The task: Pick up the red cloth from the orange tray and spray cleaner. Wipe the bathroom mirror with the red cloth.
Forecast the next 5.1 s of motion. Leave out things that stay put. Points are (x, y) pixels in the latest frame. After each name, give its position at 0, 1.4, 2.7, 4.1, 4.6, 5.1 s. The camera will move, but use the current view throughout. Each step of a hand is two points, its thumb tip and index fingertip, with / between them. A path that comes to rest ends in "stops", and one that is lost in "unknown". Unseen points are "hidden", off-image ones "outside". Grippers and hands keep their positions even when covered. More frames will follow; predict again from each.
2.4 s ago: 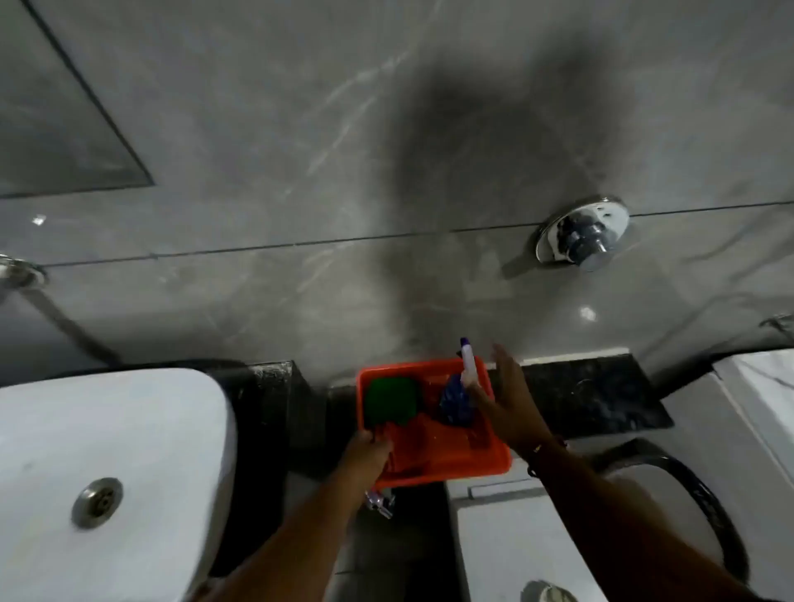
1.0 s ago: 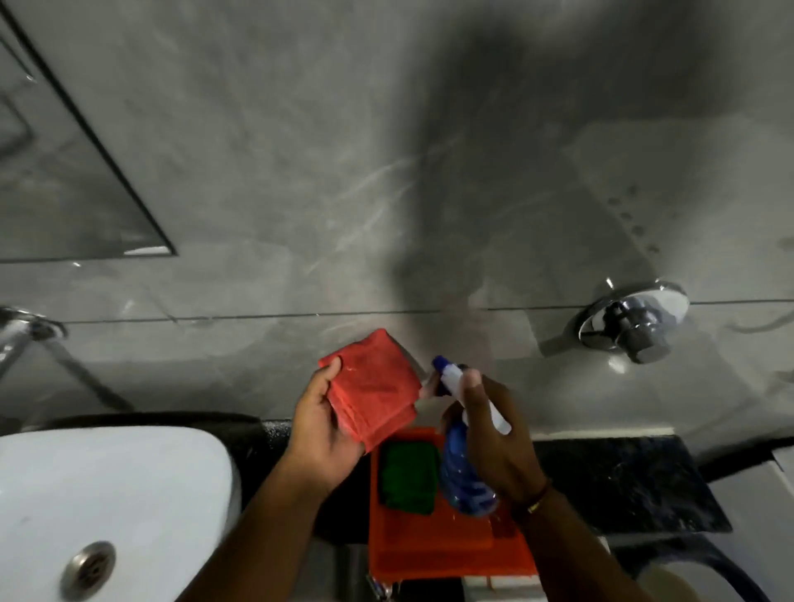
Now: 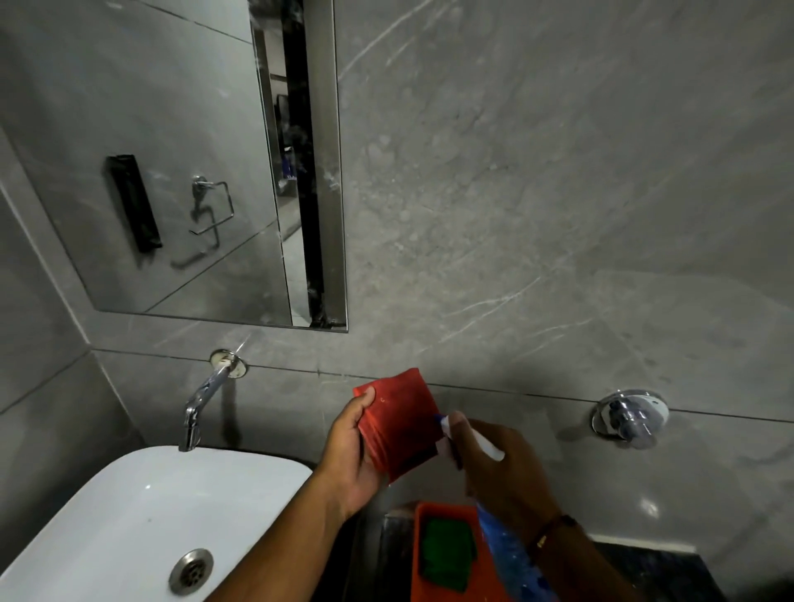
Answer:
red cloth: (399, 423) (402, 422) (426, 447) (153, 12) outside outside
blue spray bottle with white nozzle: (499, 521) (514, 534) (529, 523) hidden hidden hidden
left hand: (375, 392)/(403, 398) (377, 395)/(401, 398) (408, 422)/(417, 419) outside outside outside
right hand: (457, 412)/(437, 450) (478, 431)/(469, 466) (522, 497)/(532, 478) (403, 46)/outside outside outside

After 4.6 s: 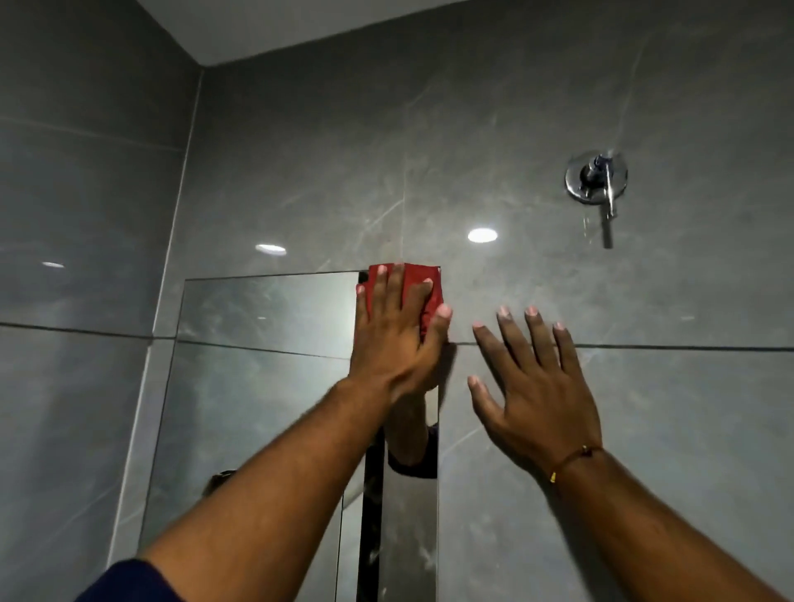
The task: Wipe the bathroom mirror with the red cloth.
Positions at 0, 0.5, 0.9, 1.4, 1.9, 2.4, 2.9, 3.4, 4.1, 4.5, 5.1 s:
red cloth: (407, 293) (397, 292) (197, 295) (430, 315) (201, 313) (416, 345) (198, 357) (409, 428) (160, 458) (388, 507) (187, 493)
left hand: (442, 309)/(423, 272) (420, 316)/(422, 265) (198, 293)/(182, 274) (466, 339)/(452, 285) (194, 317)/(181, 293) (443, 354)/(413, 307) (209, 373)/(191, 337) (445, 432)/(400, 397) (158, 472)/(138, 446) (417, 521)/(376, 480) (189, 513)/(182, 472)
right hand: (474, 375)/(485, 318) (474, 360)/(483, 310) (466, 361)/(478, 310) (505, 373)/(503, 319) (481, 385)/(488, 332) (496, 383)/(503, 335) (469, 392)/(485, 339) (472, 394)/(482, 341) (468, 406)/(474, 351) (474, 409)/(475, 354) (463, 422)/(462, 364)

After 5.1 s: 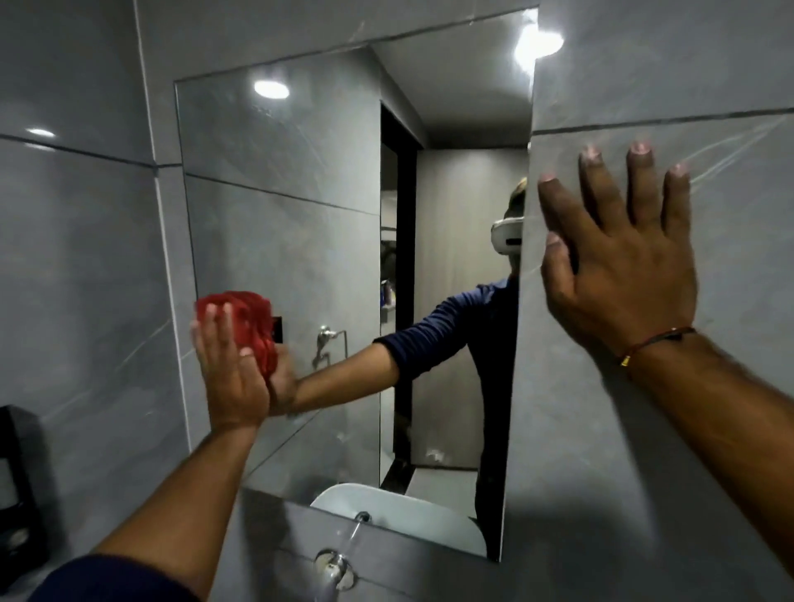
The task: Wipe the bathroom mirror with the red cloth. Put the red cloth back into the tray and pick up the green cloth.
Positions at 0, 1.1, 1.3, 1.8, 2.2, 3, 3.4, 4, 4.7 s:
red cloth: (238, 329) (239, 388) (231, 423) (529, 499) (264, 445) (494, 553) outside outside outside
left hand: (245, 346)/(229, 310) (241, 404)/(222, 368) (236, 432)/(199, 424) (568, 546)/(543, 486) (269, 469)/(253, 427) (510, 577)/(476, 535) outside outside outside
right hand: (558, 234)/(563, 158) (541, 312)/(538, 241) (543, 312)/(542, 242) (546, 316)/(543, 250) (541, 317)/(540, 253) (672, 483)/(649, 422) outside unknown

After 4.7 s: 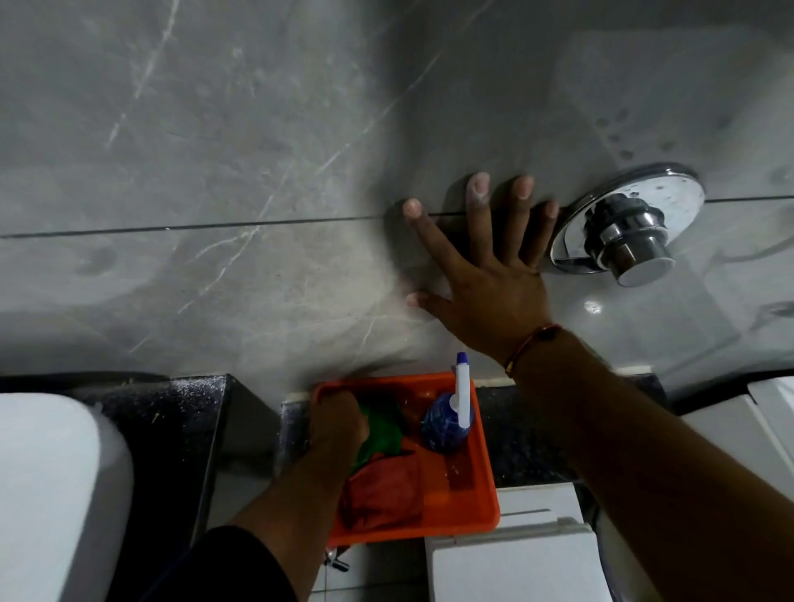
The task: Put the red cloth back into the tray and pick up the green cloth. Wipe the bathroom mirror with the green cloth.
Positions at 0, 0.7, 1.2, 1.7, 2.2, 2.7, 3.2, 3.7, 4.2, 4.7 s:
green cloth: (377, 428) (229, 288) hidden hidden hidden hidden hidden hidden hidden hidden
left hand: (360, 406)/(338, 392) (166, 291)/(213, 252) unknown
right hand: (414, 290)/(424, 202) (286, 50)/outside unknown

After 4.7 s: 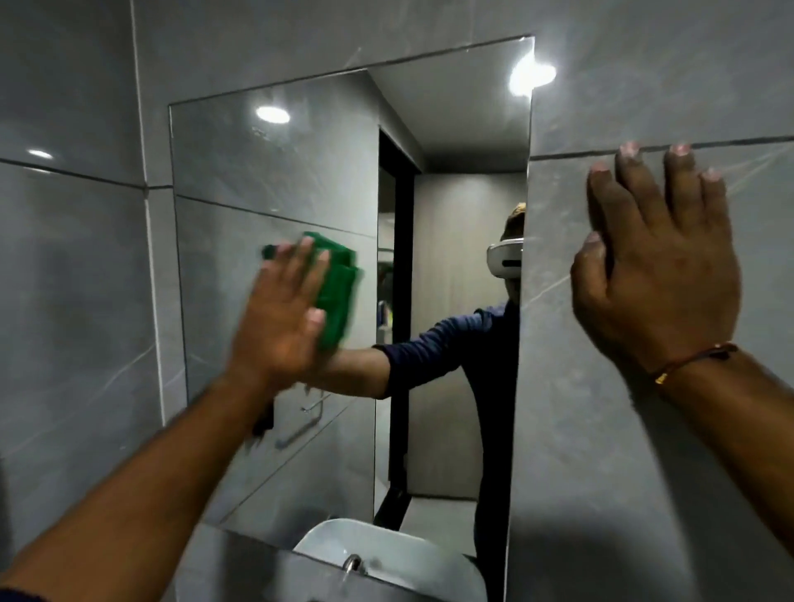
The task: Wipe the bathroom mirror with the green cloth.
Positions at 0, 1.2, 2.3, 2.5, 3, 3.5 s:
green cloth: (320, 285) (288, 412) (292, 497) (211, 466) (338, 537) outside
left hand: (314, 307)/(311, 248) (285, 431)/(278, 382) (289, 524)/(305, 477) (203, 481)/(182, 447) (353, 538)/(301, 543) outside
right hand: (596, 233)/(617, 151) (560, 326)/(556, 249) (562, 332)/(561, 255) (559, 330)/(557, 259) (568, 334)/(562, 271) outside

